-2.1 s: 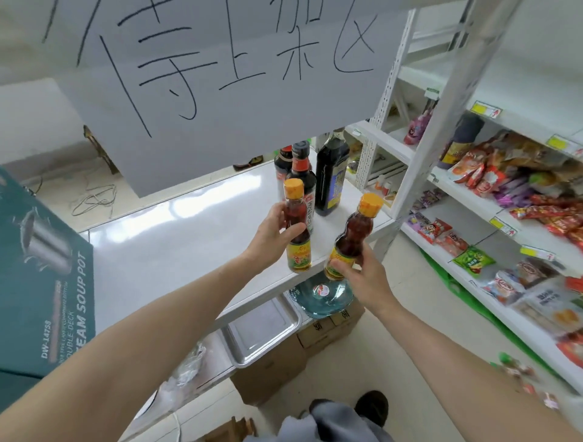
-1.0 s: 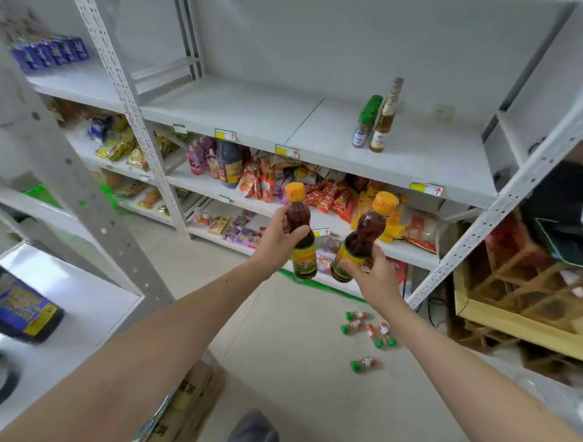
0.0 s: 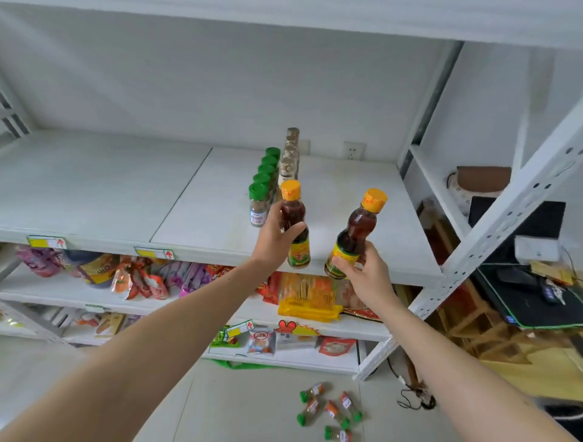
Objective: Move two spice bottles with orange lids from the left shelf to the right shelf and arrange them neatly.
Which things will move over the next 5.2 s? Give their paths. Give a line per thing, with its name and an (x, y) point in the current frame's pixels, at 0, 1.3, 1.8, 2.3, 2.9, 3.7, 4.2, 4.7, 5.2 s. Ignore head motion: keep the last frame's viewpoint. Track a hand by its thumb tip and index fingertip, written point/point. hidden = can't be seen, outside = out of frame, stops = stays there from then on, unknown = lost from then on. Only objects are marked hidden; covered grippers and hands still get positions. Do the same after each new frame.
small dark bottle with orange lid: (294, 224) (330, 194) (332, 195) (329, 193) (316, 175) (312, 167) stops
small dark bottle with orange lid: (354, 235) (374, 206) (375, 208) (375, 208) (375, 208) (375, 208) (375, 208) (374, 207) (354, 200)
left hand: (302, 224)/(295, 208) (336, 199)/(327, 176) (337, 177)/(325, 155) (335, 169)/(335, 160) (322, 153)/(322, 149) (317, 146)/(320, 140) (346, 148)/(344, 141) (395, 185)/(392, 176) (368, 174)/(361, 171)
right hand: (334, 257)/(345, 243) (354, 231)/(370, 218) (332, 235)/(346, 228) (320, 220)/(332, 211) (309, 205)/(320, 201) (307, 198)/(318, 195) (320, 219)/(330, 218) (357, 232)/(378, 232) (340, 226)/(352, 221)

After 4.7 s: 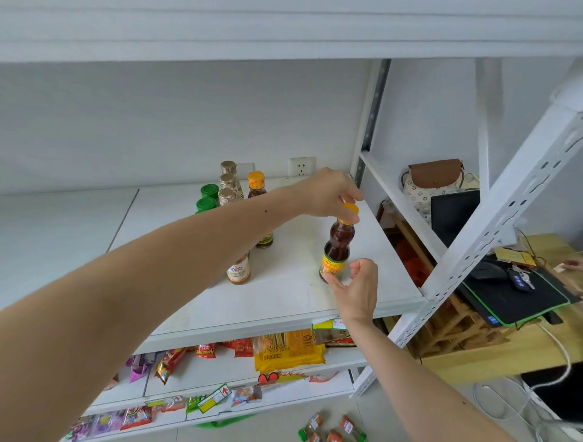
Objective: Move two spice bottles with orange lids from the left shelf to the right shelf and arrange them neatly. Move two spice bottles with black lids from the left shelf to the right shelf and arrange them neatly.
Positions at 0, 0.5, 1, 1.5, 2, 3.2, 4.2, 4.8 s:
small dark bottle with orange lid: (339, 243) (314, 239) (268, 237) (265, 238) stops
left hand: (358, 222)/(352, 209) (325, 211)/(316, 211) (278, 206)/(272, 195) (274, 210)/(264, 198) (273, 210)/(265, 196) (136, 377)/(132, 352) unknown
right hand: (325, 273)/(348, 269) (304, 268)/(316, 258) (263, 265)/(272, 254) (264, 266)/(272, 253) (264, 269)/(273, 253) (208, 395)/(204, 385) unknown

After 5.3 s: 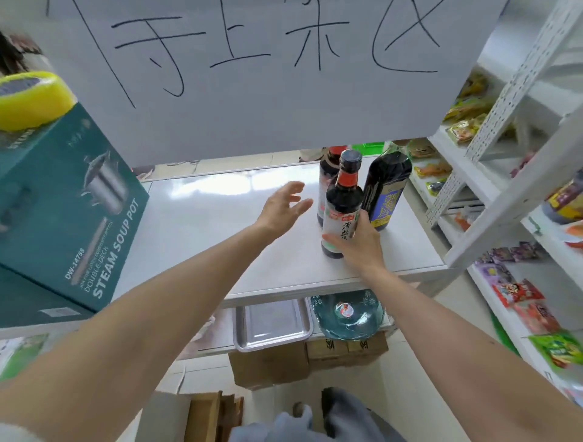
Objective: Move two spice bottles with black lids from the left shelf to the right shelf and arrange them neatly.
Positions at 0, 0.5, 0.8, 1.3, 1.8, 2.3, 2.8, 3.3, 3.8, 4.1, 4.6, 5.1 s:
black-lidded soy sauce bottle with red neck tag: (329, 178) (335, 181) (335, 181) (313, 193) (327, 215) (502, 307) outside outside outside outside outside outside
black-lidded soy sauce bottle with white label: (343, 206) (358, 215) (358, 214) (359, 215) (400, 240) outside outside hidden hidden hidden hidden hidden
left hand: (310, 201)/(303, 187) (340, 209)/(330, 178) (339, 211)/(331, 183) (316, 226)/(317, 198) (328, 256)/(330, 223) (479, 362)/(494, 317) outside outside outside outside outside outside
right hand: (324, 235)/(345, 221) (335, 244)/(356, 225) (336, 245)/(357, 225) (336, 244)/(358, 226) (366, 267)/(392, 248) (560, 392)/outside outside outside unknown

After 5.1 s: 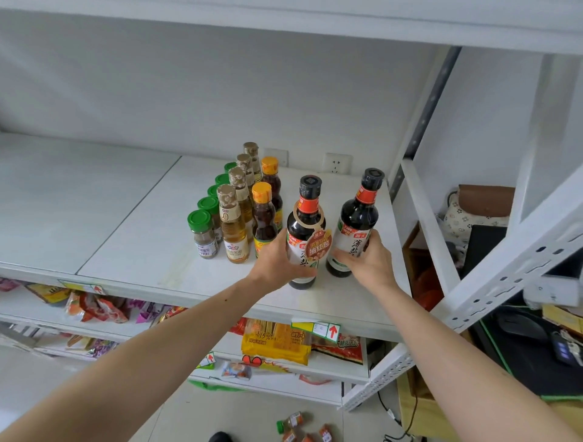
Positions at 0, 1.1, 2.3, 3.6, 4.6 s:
black-lidded soy sauce bottle with red neck tag: (305, 234) (305, 237) (305, 237) (300, 235) (299, 211)
black-lidded soy sauce bottle with white label: (354, 224) (337, 202) (299, 183) (289, 173) (289, 173)
left hand: (318, 273)/(301, 237) (297, 230)/(287, 179) (302, 135)/(309, 135) (297, 138)/(295, 129) (297, 141)/(298, 133)
right hand: (330, 250)/(354, 233) (333, 168)/(344, 170) (299, 158)/(305, 151) (300, 205)/(294, 184) (298, 183)/(300, 165)

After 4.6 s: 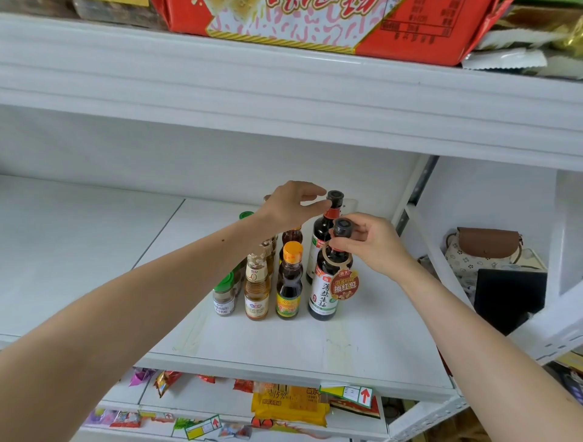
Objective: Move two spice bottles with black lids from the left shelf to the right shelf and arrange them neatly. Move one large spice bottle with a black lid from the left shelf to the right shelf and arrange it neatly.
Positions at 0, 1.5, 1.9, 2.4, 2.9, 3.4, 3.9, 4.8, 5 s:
left hand: (330, 203)/(326, 192) outside unknown
right hand: (331, 243)/(331, 224) outside unknown

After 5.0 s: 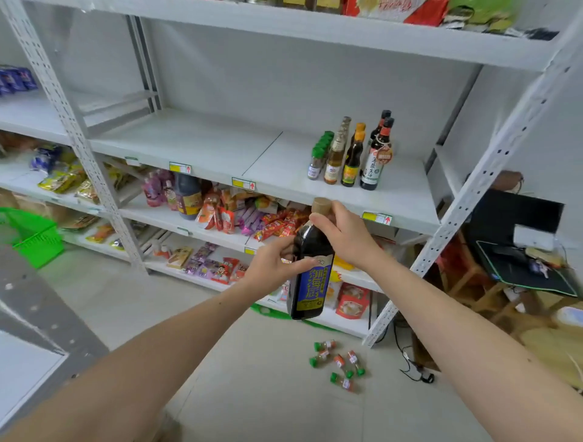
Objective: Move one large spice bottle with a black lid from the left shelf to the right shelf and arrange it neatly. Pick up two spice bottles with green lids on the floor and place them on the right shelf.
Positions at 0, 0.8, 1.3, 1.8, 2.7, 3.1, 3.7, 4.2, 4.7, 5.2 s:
large dark bottle with blue and yellow label: (312, 263) (407, 189) (403, 181) (397, 176) (399, 177) (406, 177) (406, 177) (406, 177) (406, 177) hidden
left hand: (317, 259)/(312, 248) (410, 170)/(391, 170) (405, 181)/(397, 182) (409, 181)/(389, 178) (399, 187)/(382, 182) (390, 194)/(383, 188) (370, 208)/(372, 201) (356, 239)/(356, 232) (327, 273)/(328, 266) (314, 315)/(313, 311)
right hand: (311, 213)/(317, 217) (422, 139)/(425, 146) (420, 134)/(424, 142) (415, 130)/(419, 137) (414, 136)/(421, 138) (416, 162)/(427, 163) (398, 196)/(407, 197) (386, 225)/(389, 223) (361, 266)/(364, 265) (335, 320)/(338, 317)

